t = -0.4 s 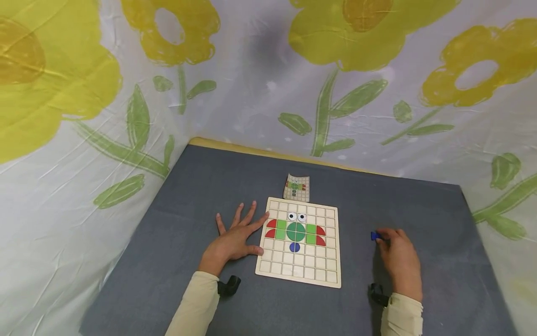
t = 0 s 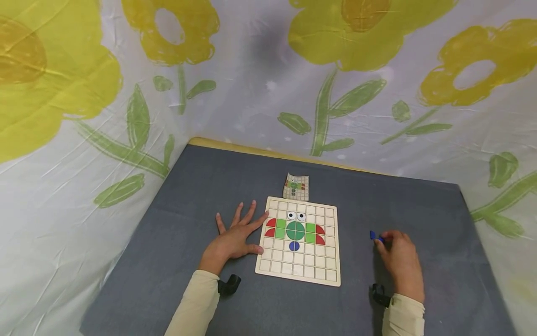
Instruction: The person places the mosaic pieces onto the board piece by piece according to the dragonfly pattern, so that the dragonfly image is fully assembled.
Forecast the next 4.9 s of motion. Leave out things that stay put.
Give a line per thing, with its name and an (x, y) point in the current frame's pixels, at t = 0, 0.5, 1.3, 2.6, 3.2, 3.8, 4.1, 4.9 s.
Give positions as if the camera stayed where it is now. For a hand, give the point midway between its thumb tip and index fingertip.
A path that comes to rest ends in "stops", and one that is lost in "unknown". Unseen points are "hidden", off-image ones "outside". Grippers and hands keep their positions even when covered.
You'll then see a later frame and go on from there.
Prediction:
blue semicircle mosaic piece: (380, 239) (364, 239) (294, 251) (290, 256) stops
right hand: (372, 238) (353, 236) (286, 251) (281, 257) (281, 257) (299, 248) (314, 242) (360, 230)

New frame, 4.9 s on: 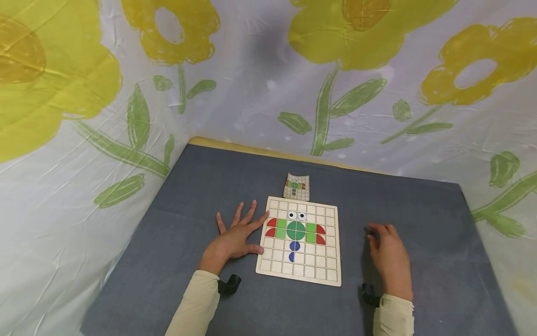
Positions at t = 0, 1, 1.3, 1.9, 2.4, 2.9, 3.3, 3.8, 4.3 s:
blue semicircle mosaic piece: hidden (370, 232) (355, 232) (314, 245) (299, 255) stops
right hand: (360, 230) (359, 230) (346, 231) (305, 244) (290, 255) (289, 257) (288, 257) (292, 251) unknown

